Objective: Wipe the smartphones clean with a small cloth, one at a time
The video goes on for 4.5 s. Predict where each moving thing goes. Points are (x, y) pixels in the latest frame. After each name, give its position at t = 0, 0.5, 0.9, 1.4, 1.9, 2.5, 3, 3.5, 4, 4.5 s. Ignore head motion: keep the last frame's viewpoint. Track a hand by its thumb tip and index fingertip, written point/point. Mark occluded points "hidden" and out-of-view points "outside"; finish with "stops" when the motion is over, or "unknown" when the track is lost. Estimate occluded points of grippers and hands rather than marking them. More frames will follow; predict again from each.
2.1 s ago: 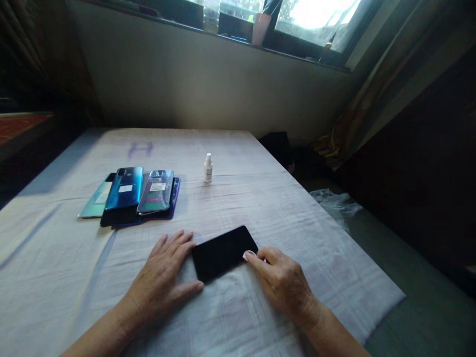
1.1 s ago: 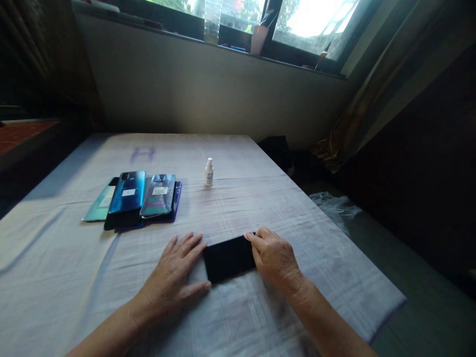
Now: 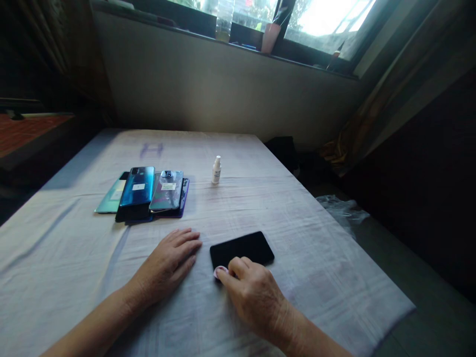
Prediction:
black smartphone: (242, 252) (244, 260) (246, 249) (240, 234) (236, 230) (234, 234) (234, 235) (235, 241) (234, 240) (238, 237)
small white cleaning cloth: (219, 272) (274, 253) (279, 239) (262, 217) (261, 219) (244, 229) (259, 221) (234, 238) (236, 237) (223, 240)
left hand: (193, 255)/(203, 245) (221, 293)/(228, 260) (222, 266)/(227, 256) (211, 250)/(215, 242) (209, 246)/(211, 240) (210, 251)/(213, 244) (208, 250)/(215, 244) (213, 256)/(220, 250) (212, 255)/(217, 251) (216, 250)/(224, 243)
right hand: (226, 277)/(216, 271) (286, 262)/(269, 253) (289, 249)/(274, 236) (272, 225)/(260, 215) (267, 227)/(257, 216) (254, 236)/(243, 227) (265, 231)/(257, 219) (243, 248)/(231, 237) (245, 246)/(233, 235) (235, 252)/(220, 239)

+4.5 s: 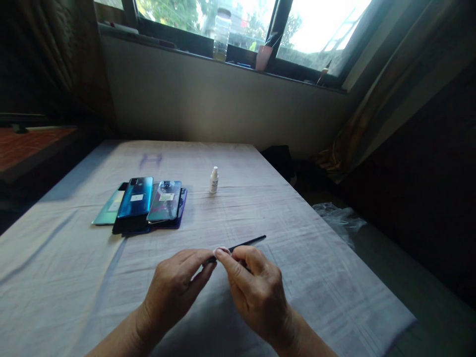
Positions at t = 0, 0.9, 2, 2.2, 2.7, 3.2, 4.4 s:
black smartphone: (234, 249) (221, 251) (247, 246) (247, 247) (244, 250) (266, 242) (273, 238)
small white cleaning cloth: (219, 252) (244, 231) (273, 222) (273, 223) (271, 223) (290, 221) (303, 220)
left hand: (213, 262)/(220, 255) (205, 265)/(215, 262) (240, 247)/(240, 249) (243, 254)/(239, 249) (230, 256)/(235, 250) (256, 244)/(253, 239) (260, 251)/(264, 242)
right hand: (231, 264)/(216, 251) (252, 246)/(238, 228) (277, 234)/(271, 221) (279, 233)/(274, 220) (277, 228)/(269, 222) (294, 226)/(286, 221) (307, 229)/(300, 217)

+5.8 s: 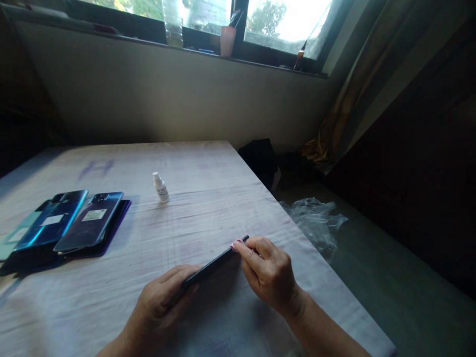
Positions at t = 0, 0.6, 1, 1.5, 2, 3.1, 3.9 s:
black smartphone: (216, 264) (213, 266) (211, 266) (212, 265) (214, 255) (224, 243) (217, 248)
small white cleaning cloth: (235, 245) (241, 241) (211, 261) (214, 258) (180, 275) (235, 224) (244, 224)
left hand: (192, 286)/(205, 273) (186, 288)/(198, 277) (187, 284)/(199, 276) (185, 285)/(199, 278) (183, 280)/(194, 273) (212, 260)/(222, 259) (196, 270)/(207, 267)
right hand: (246, 251)/(234, 243) (249, 248)/(238, 241) (221, 267)/(208, 259) (224, 265)/(211, 257) (195, 283)/(180, 271) (246, 233)/(231, 220) (251, 234)/(239, 220)

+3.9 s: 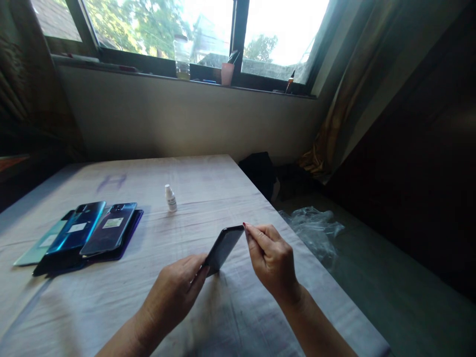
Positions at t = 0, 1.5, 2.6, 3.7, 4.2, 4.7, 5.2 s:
black smartphone: (222, 249) (211, 268) (203, 267) (201, 280) (200, 281) (201, 280) (207, 281)
small white cleaning cloth: (245, 226) (233, 246) (205, 256) (224, 255) (224, 251) (225, 254) (234, 268)
left hand: (205, 267)/(214, 266) (179, 290)/(192, 283) (182, 278)/(187, 282) (177, 304)/(182, 264) (179, 306)/(183, 263) (180, 304)/(183, 262) (191, 307)/(190, 265)
right hand: (252, 235)/(241, 223) (241, 251)/(230, 243) (215, 262)/(202, 256) (233, 258)/(222, 256) (232, 255)/(222, 252) (233, 259)/(223, 256) (244, 275)/(231, 270)

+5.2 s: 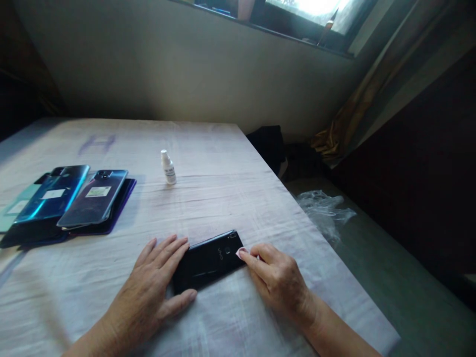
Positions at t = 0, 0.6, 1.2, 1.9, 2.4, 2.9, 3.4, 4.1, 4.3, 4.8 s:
small white cleaning cloth: (241, 253) (242, 258) (243, 251) (238, 252) (237, 241) (236, 238) (234, 230) (228, 234) (229, 236) (228, 241)
right hand: (252, 261)/(238, 255) (253, 266)/(239, 259) (253, 261)/(239, 254) (251, 259)/(235, 253) (248, 248)/(234, 242) (248, 246)/(234, 239) (243, 238)/(231, 232) (237, 240)/(226, 236) (237, 241)/(225, 236) (239, 246)/(225, 241)

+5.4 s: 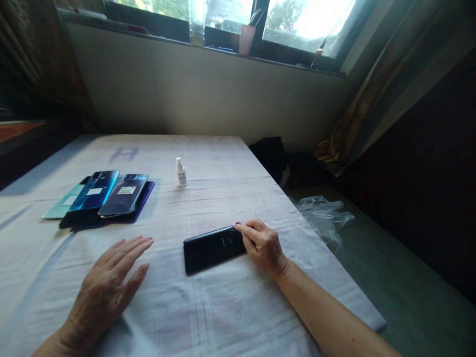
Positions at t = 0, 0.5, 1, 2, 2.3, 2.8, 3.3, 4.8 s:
small white cleaning cloth: (237, 226) (241, 225) (240, 224) (231, 225) (232, 225) (229, 227) (227, 227) (231, 230)
left hand: (140, 264)/(151, 238) (110, 280)/(98, 247) (107, 284)/(107, 261) (191, 268)/(195, 237) stops
right hand: (246, 232)/(233, 226) (249, 230)/(237, 224) (248, 229)/(237, 224) (239, 230)/(228, 227) (240, 229)/(229, 227) (237, 231)/(226, 229) (236, 231)/(225, 230) (241, 235)/(228, 231)

